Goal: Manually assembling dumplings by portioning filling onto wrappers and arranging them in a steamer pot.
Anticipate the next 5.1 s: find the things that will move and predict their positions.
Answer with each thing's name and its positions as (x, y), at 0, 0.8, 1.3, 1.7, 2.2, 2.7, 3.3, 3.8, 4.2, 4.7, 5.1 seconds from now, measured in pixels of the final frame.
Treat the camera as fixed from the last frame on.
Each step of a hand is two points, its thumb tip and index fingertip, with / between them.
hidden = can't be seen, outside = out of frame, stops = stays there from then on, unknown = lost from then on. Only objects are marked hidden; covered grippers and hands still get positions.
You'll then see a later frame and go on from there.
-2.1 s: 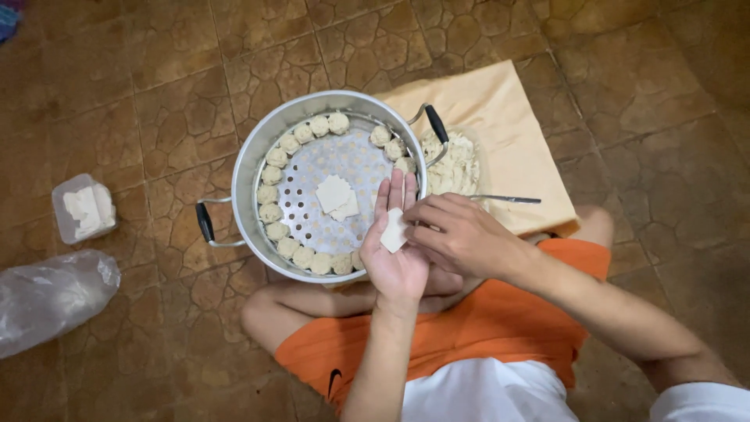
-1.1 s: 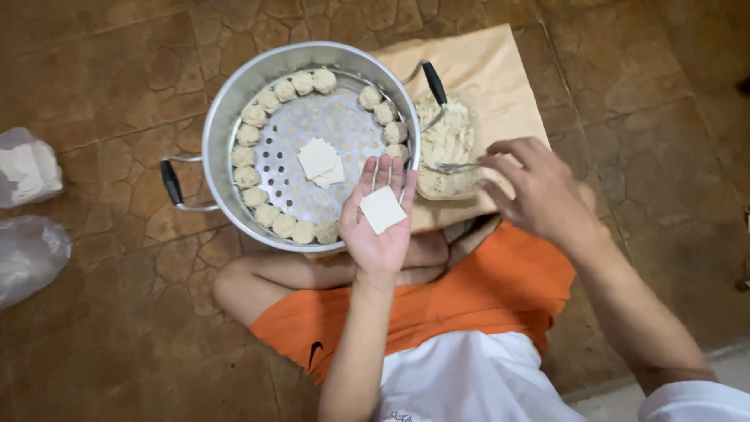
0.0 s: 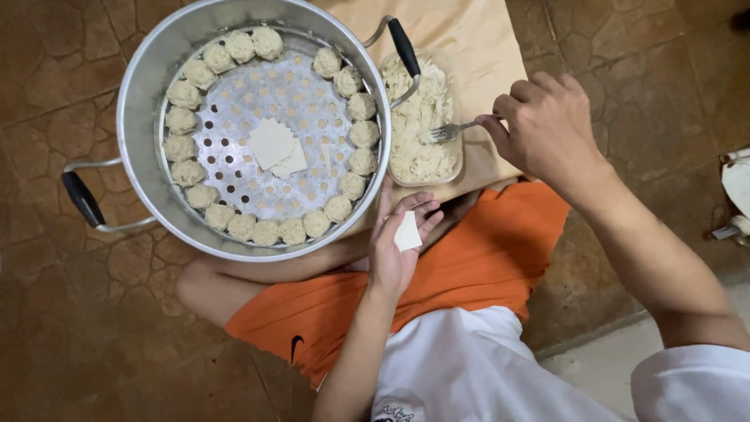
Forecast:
metal fork: (466, 125) (494, 118) (494, 118) (494, 118) (494, 118) (493, 145) (459, 148) (467, 151) (464, 152) stops
clear plastic tub of filling: (423, 120) (433, 117) (441, 119) (466, 124) (468, 136) stops
left hand: (404, 210)/(392, 173) (414, 212)/(418, 189) (413, 210)/(418, 184) (397, 201)/(407, 174) (395, 209)/(398, 176) (392, 208)/(397, 178) (395, 207)/(402, 178) stops
right hand: (479, 117)/(509, 116) (447, 54)/(428, 41) (455, 63)/(460, 68) (515, 93)/(528, 96) (533, 181)/(542, 160) (527, 166)/(519, 152) (477, 139)/(489, 151) (480, 160)/(490, 160) (481, 150)/(487, 156) (479, 153)/(491, 165) (478, 150)/(492, 157)

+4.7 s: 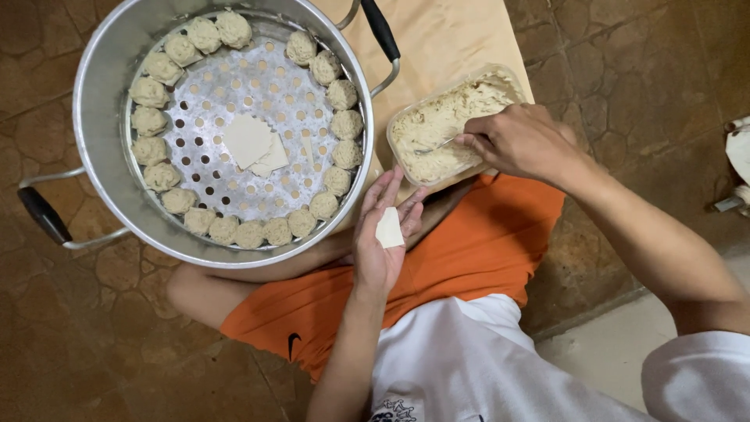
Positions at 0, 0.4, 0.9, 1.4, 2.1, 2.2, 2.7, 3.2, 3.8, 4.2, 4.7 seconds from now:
square white dumpling wrapper: (390, 230) (391, 229) (393, 230) (392, 230) (395, 227) (395, 226) (395, 228) (394, 227) (395, 227) (397, 231) (403, 240)
metal fork: (448, 143) (445, 143) (446, 138) (466, 120) (441, 124) (441, 123) (440, 125) (441, 125) (446, 126) (470, 119) (456, 221)
left hand: (384, 205)/(391, 173) (385, 206)/(391, 173) (387, 204)/(393, 172) (385, 205)/(392, 174) (390, 201)/(397, 171) (389, 201)/(396, 172) (389, 201)/(398, 170) (389, 201)/(397, 168) (391, 202)/(398, 168) (387, 205)/(396, 173) (389, 200)/(428, 166)
right hand: (469, 140)/(482, 151) (467, 137)/(483, 143) (473, 138)/(484, 141) (487, 125)/(503, 123) (458, 128)/(476, 127) (460, 132)/(472, 127) (460, 126)/(471, 129) (457, 125)/(469, 129) (470, 128)/(478, 129) (487, 121)/(496, 122) (503, 188)/(476, 198)

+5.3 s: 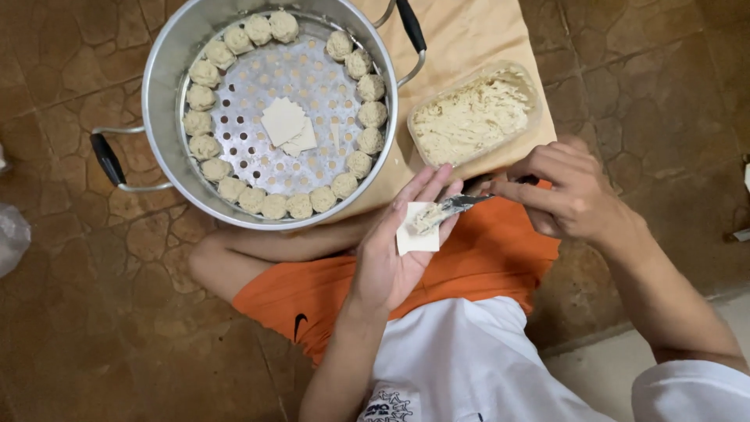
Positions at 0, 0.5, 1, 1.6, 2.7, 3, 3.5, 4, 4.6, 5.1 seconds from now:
square white dumpling wrapper: (418, 227) (432, 219) (442, 238) (451, 241) (434, 214) (432, 210) (427, 206) (434, 208) (429, 216) (437, 203)
metal fork: (475, 199) (480, 200) (485, 211) (493, 212) (499, 202) (498, 202) (500, 202) (512, 196) (508, 198) (506, 188)
left hand: (406, 200)/(434, 166) (415, 211)/(447, 197) (430, 216)/(455, 242) (436, 217)/(458, 253) (416, 211)/(438, 218) (421, 210)/(438, 195) (415, 207)/(439, 185) (418, 215)/(437, 196) (411, 210)/(418, 239) (419, 207)/(448, 214)
right hand: (519, 176)/(492, 188) (524, 177)/(494, 186) (526, 182)/(484, 191) (532, 186)/(500, 192) (556, 169)/(543, 178) (557, 187)/(542, 184) (580, 202)/(533, 192) (593, 200)/(557, 192) (587, 205)/(547, 193) (561, 181)/(570, 205)

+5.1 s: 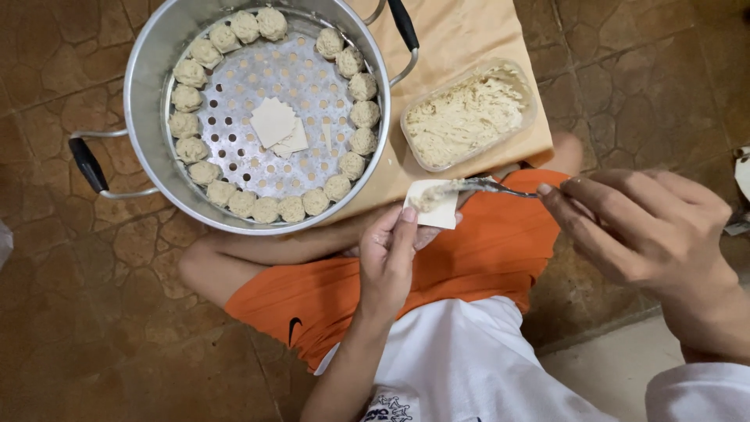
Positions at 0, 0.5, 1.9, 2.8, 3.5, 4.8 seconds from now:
square white dumpling wrapper: (431, 204) (427, 208) (439, 207) (422, 203) (427, 206) (416, 206)
metal fork: (502, 189) (508, 197) (505, 191) (507, 200) (501, 194) (491, 202)
left hand: (413, 209)/(443, 215) (410, 221)/(409, 245) (419, 203)/(448, 205) (408, 202)/(439, 190) (418, 204)/(441, 185) (403, 204)/(427, 179)
right hand: (557, 181)/(566, 205) (564, 180)/(545, 185) (557, 188)/(557, 203) (551, 178)/(563, 201) (536, 178)/(542, 191) (527, 200)/(542, 216)

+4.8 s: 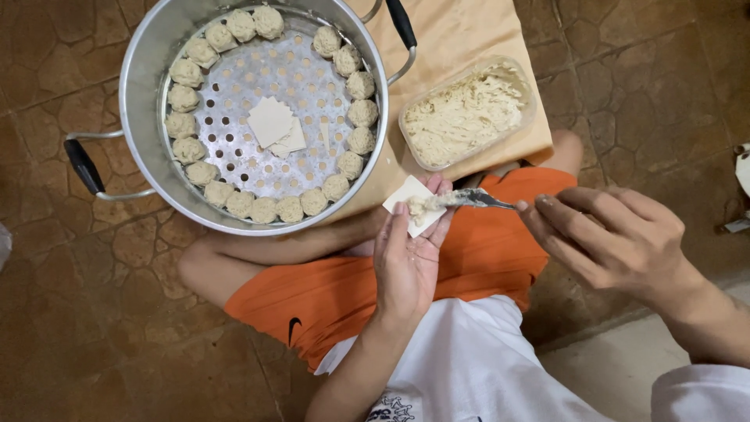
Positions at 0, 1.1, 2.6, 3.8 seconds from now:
square white dumpling wrapper: (415, 206) (406, 204) (416, 178) (418, 178)
metal fork: (490, 202) (518, 163) (443, 119) (446, 128)
left hand: (401, 204)/(426, 179) (395, 203)/(422, 176) (407, 172)/(401, 146) (413, 168)/(404, 142)
right hand: (526, 200)/(541, 216) (593, 166)/(560, 171) (475, 108)/(482, 113) (469, 122)/(474, 129)

